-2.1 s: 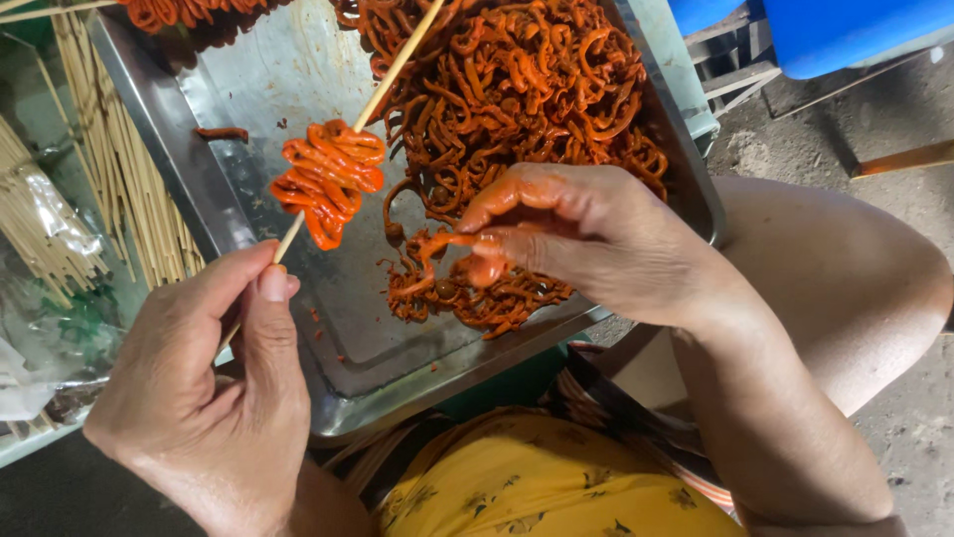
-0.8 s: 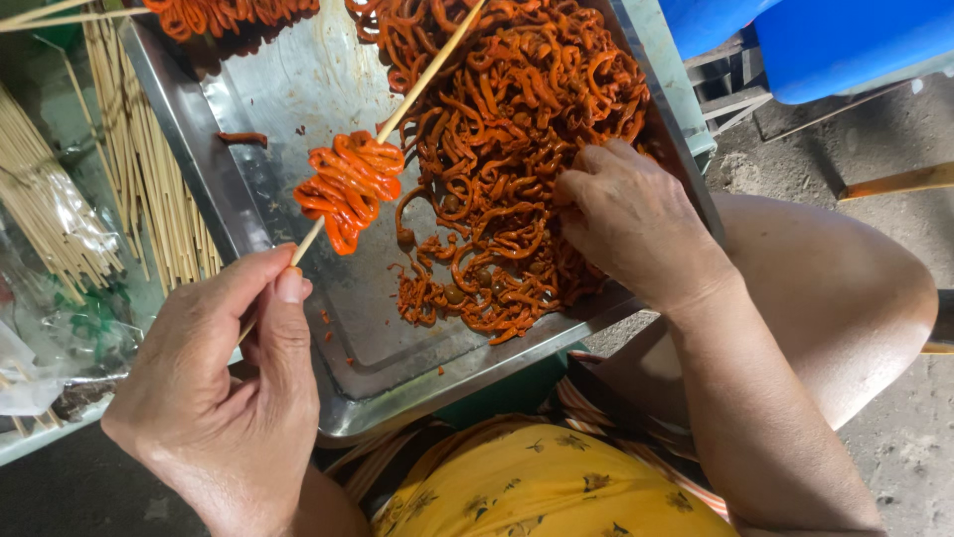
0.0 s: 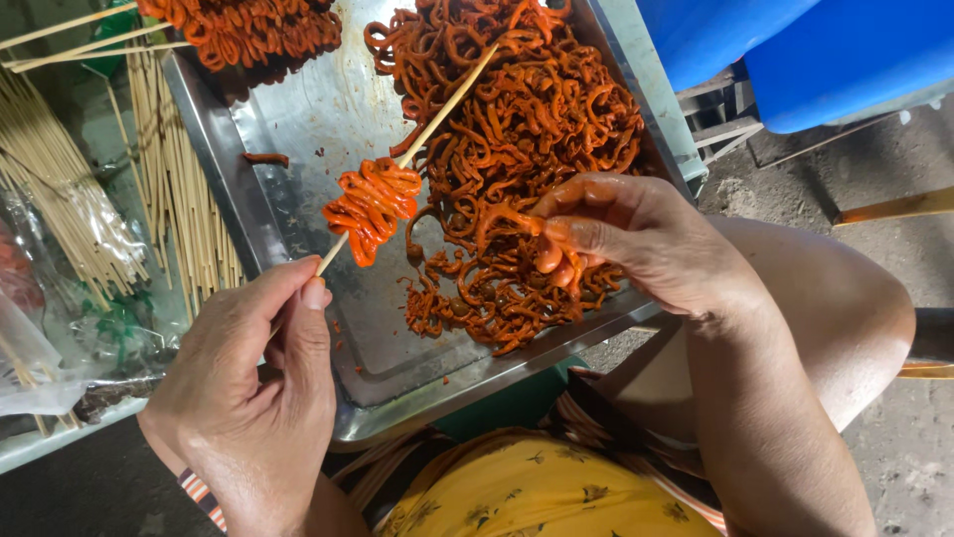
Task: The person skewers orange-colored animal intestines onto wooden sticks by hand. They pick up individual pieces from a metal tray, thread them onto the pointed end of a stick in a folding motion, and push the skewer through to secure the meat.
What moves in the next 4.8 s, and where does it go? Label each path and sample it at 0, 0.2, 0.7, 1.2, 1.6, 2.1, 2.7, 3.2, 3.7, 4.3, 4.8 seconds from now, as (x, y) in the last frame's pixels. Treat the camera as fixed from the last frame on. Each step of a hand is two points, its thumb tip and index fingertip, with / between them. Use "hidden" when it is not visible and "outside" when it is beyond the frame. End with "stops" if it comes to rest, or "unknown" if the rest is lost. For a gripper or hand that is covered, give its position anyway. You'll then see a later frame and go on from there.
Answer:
wooden skewer with folded orange intestine: (374, 206) (381, 206) (375, 204) (407, 212) (445, 227) (477, 247) (467, 242) (460, 244) (470, 249) (417, 227) (462, 247)
long orange intestine strand: hidden hidden hidden hidden (538, 185) (575, 173) (576, 161) (569, 152) (566, 149) (576, 144) (584, 162)
left hand: (313, 268)/(300, 255) (319, 280)/(308, 260) (316, 271)/(304, 259) (341, 279)/(329, 263) (373, 288)/(368, 267) (410, 293)/(409, 271) (401, 290)/(400, 267) (393, 293)/(391, 264) (402, 306)/(400, 278) (352, 285)/(342, 260) (390, 289)/(388, 266)
right hand: (561, 228)/(536, 217) (539, 243)/(513, 209) (588, 216)/(585, 201) (527, 217)/(513, 205) (561, 197)/(544, 174) (616, 167)/(592, 138) (626, 164)/(613, 131) (606, 170)/(599, 133) (577, 181)/(580, 139) (602, 182)/(609, 159) (629, 153)/(613, 128)

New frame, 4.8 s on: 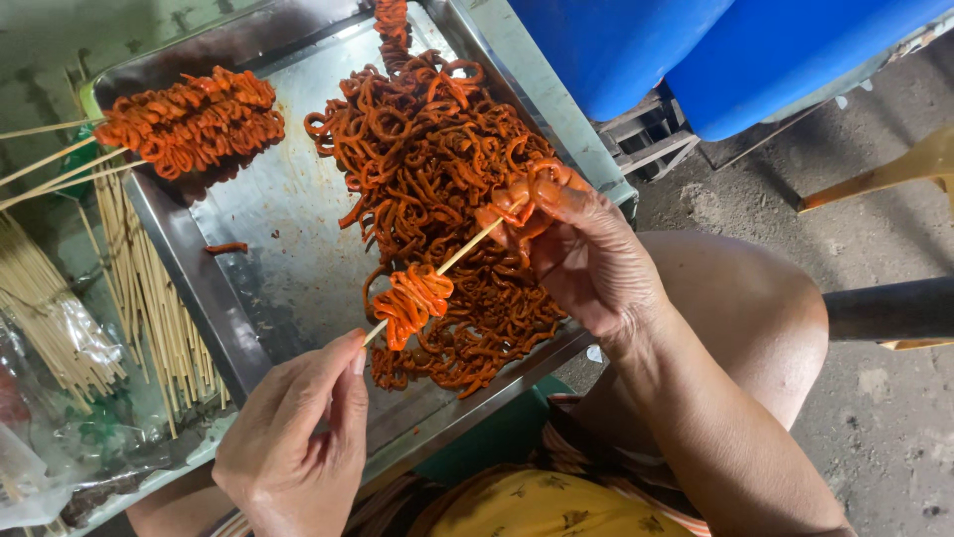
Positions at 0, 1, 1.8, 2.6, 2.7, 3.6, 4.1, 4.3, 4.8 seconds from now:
wooden skewer with folded orange intestine: (413, 301) (415, 297) (413, 294) (426, 290) (404, 288) (431, 294) (427, 293) stops
long orange intestine strand: (516, 206) (522, 196) (514, 215) (499, 210) (481, 194) (522, 196) (513, 199) (514, 197) (507, 201)
left hand: (351, 350)/(343, 331) (359, 346)/(347, 325) (354, 342)/(345, 320) (366, 341)/(360, 319) (347, 341)/(337, 320) (373, 344)/(365, 322) (368, 345)/(360, 326) stops
right hand: (552, 194)/(539, 171) (559, 187)/(543, 175) (544, 197)/(524, 189) (529, 218)/(502, 214) (506, 260)/(494, 216) (571, 187)/(554, 159) (560, 176)/(544, 170) (551, 191)/(545, 171) (549, 201)/(546, 180)

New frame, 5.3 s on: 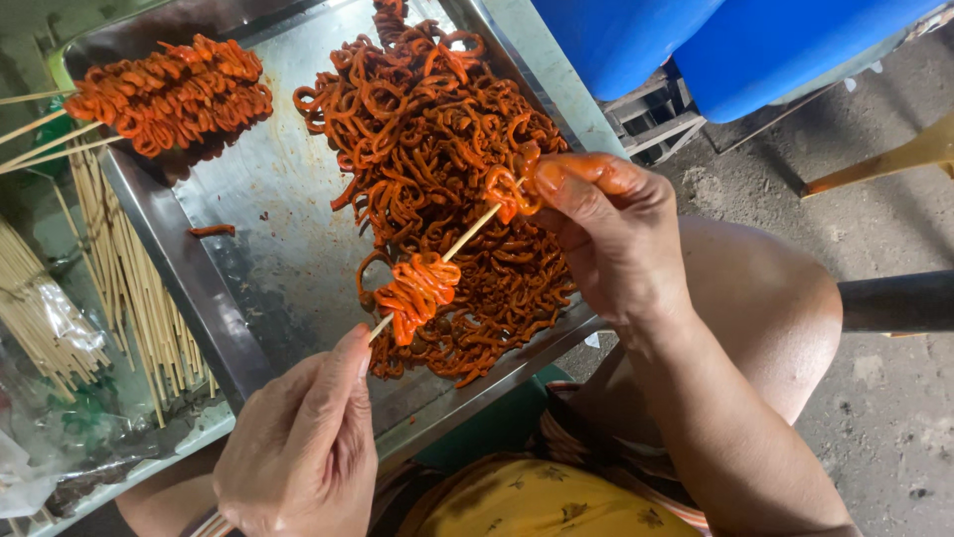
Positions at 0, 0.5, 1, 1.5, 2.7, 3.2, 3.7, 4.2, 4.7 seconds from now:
wooden skewer with folded orange intestine: (417, 292) (403, 296) (400, 290) (409, 294) (435, 281) (439, 273) (413, 268) (311, 265) (328, 269)
long orange intestine strand: (511, 189) (496, 204) (492, 201) (501, 196) (507, 196) (467, 233) (448, 221) (337, 212) (357, 216)
left hand: (356, 354)/(348, 330) (343, 346)/(331, 328) (339, 335)/(328, 320) (348, 340)/(337, 322) (380, 334)/(373, 312) (392, 326)/(384, 310) (359, 321)/(350, 308) (263, 340)/(245, 328) (278, 332)/(261, 322)
right hand: (564, 185)/(561, 165) (540, 175)/(538, 170) (545, 194)/(526, 172) (549, 180)/(529, 160) (541, 188)/(511, 176) (505, 226)/(486, 207) (491, 246)/(484, 180) (512, 214)/(506, 197) (454, 268)/(447, 261)

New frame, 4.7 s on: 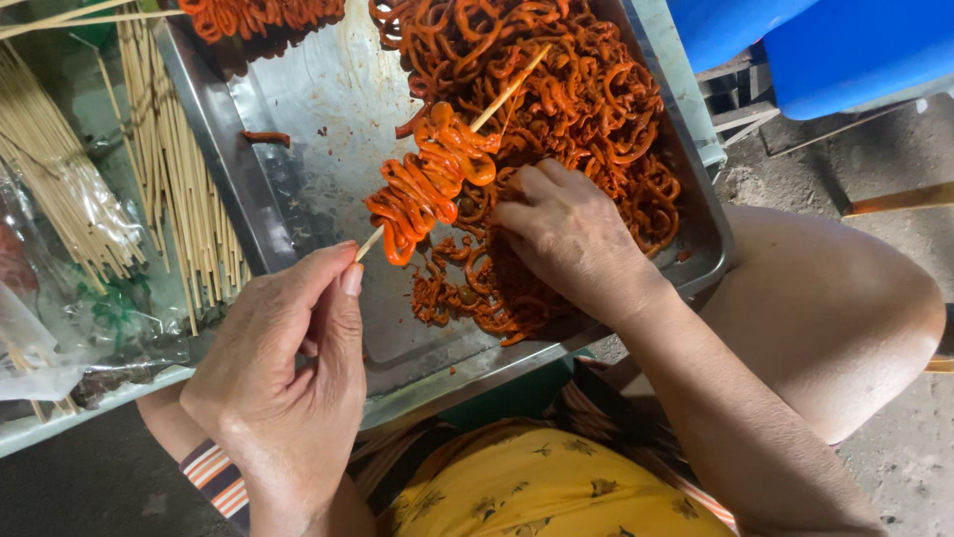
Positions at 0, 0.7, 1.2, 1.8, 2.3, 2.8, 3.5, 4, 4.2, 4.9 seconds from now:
wooden skewer with folded orange intestine: (413, 200) (398, 204) (400, 198) (426, 237) (420, 295) (440, 302) (440, 305) (441, 290) (436, 294) (500, 331)
long orange intestine strand: (455, 146) (437, 153) (439, 146) (453, 203) (434, 270) (458, 272) (457, 273) (463, 261) (456, 266) (524, 302)
small orange intestine piece: hidden (524, 212) (543, 206) hidden hidden hidden hidden hidden hidden hidden
long orange intestine strand: hidden hidden hidden hidden hidden hidden (655, 192) (622, 231) (620, 256) (605, 253)
left hand: (349, 259)/(336, 244) (333, 277)/(318, 261) (339, 266)/(323, 241) (364, 301)/(356, 289) (375, 362)/(368, 348) (391, 362)/(388, 349) (392, 360)/(391, 345) (388, 350)/(385, 336) (383, 351)/(379, 336) (436, 396)/(440, 376)
right hand: (510, 229)/(506, 221) (592, 222)/(572, 177) (571, 203)/(568, 173) (609, 227)/(592, 187) (626, 232)/(643, 210) (638, 242)/(646, 223) (651, 205)/(661, 197) (653, 234)/(641, 205) (664, 237)/(654, 210) (631, 227)/(607, 214)

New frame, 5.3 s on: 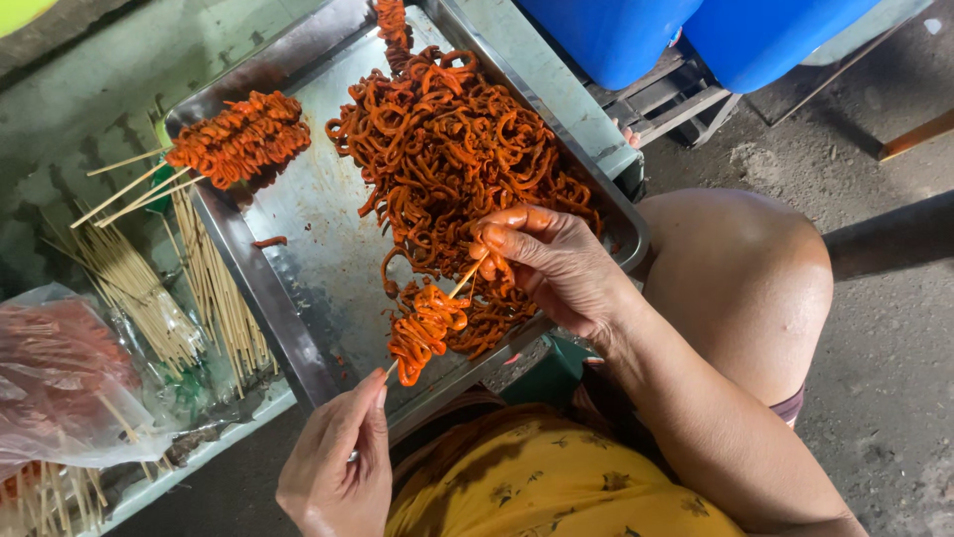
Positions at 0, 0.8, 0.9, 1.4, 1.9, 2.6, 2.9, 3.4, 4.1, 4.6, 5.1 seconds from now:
wooden skewer with folded orange intestine: (422, 330) (412, 325) (411, 325) (410, 321) (406, 329) (408, 323) (418, 325) (415, 323) (416, 326) (410, 330) (399, 328)
long orange intestine strand: (437, 306) (427, 300) (426, 300) (425, 297) (420, 302) (420, 296) (432, 301) (430, 298) (432, 301) (425, 307) (417, 306)
long orange intestine strand: (493, 257) (477, 249) (480, 246) (474, 246) (463, 250) (449, 255) (480, 230) (467, 249) (471, 256) (468, 266) (463, 258)
left hand: (380, 393)/(371, 370) (371, 380)/(361, 364) (371, 383)/(360, 365) (371, 381)/(360, 361) (370, 395)/(358, 373) (376, 394)/(363, 369) (381, 390)/(368, 371) (374, 386)/(363, 368) (374, 398)/(364, 372) (366, 391)/(355, 368) (358, 390)/(348, 365)
right hand: (503, 233)/(490, 224) (498, 238)/(487, 223) (503, 230)/(490, 216) (498, 243)/(481, 224) (487, 255)/(473, 229) (490, 246)/(459, 283) (502, 222)/(487, 210) (502, 237)/(481, 229) (505, 240)/(485, 238) (490, 254)/(466, 255) (486, 266)/(464, 252)

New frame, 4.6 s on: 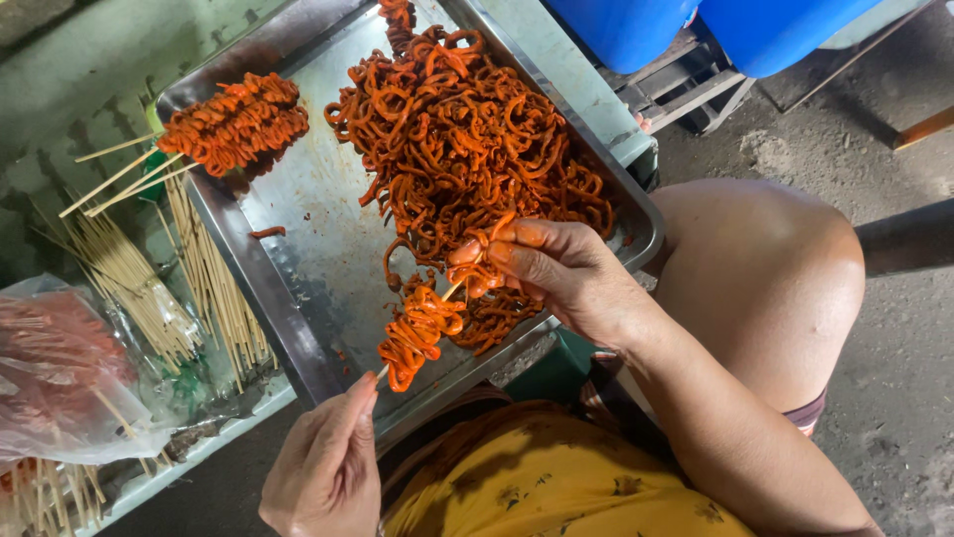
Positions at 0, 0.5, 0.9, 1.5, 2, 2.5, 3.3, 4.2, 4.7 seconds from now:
wooden skewer with folded orange intestine: (417, 334) (406, 331) (409, 336) (402, 342) (391, 335) (395, 329) (398, 327) (403, 326) (408, 323)
long orange intestine strand: (434, 310) (426, 308) (429, 314) (421, 319) (410, 312) (412, 306) (415, 304) (421, 302) (423, 299)
long orange intestine strand: (480, 267) (474, 260) (477, 268) (466, 279) (457, 272) (460, 262) (463, 257) stops
left hand: (372, 397)/(360, 375) (363, 396)/(353, 371) (354, 389)/(344, 371) (344, 401)/(340, 376) (340, 393)/(330, 372) (340, 390)/(333, 370) (341, 384)/(335, 370) (354, 390)/(343, 367) (360, 385)/(352, 366)
right hand: (504, 255)/(477, 255) (500, 269)/(476, 253) (510, 270)/(486, 260) (532, 223)/(493, 203) (514, 250)/(483, 232) (510, 246)/(495, 228) (508, 245)/(489, 218) (507, 241)/(500, 211) (505, 243)/(485, 213)

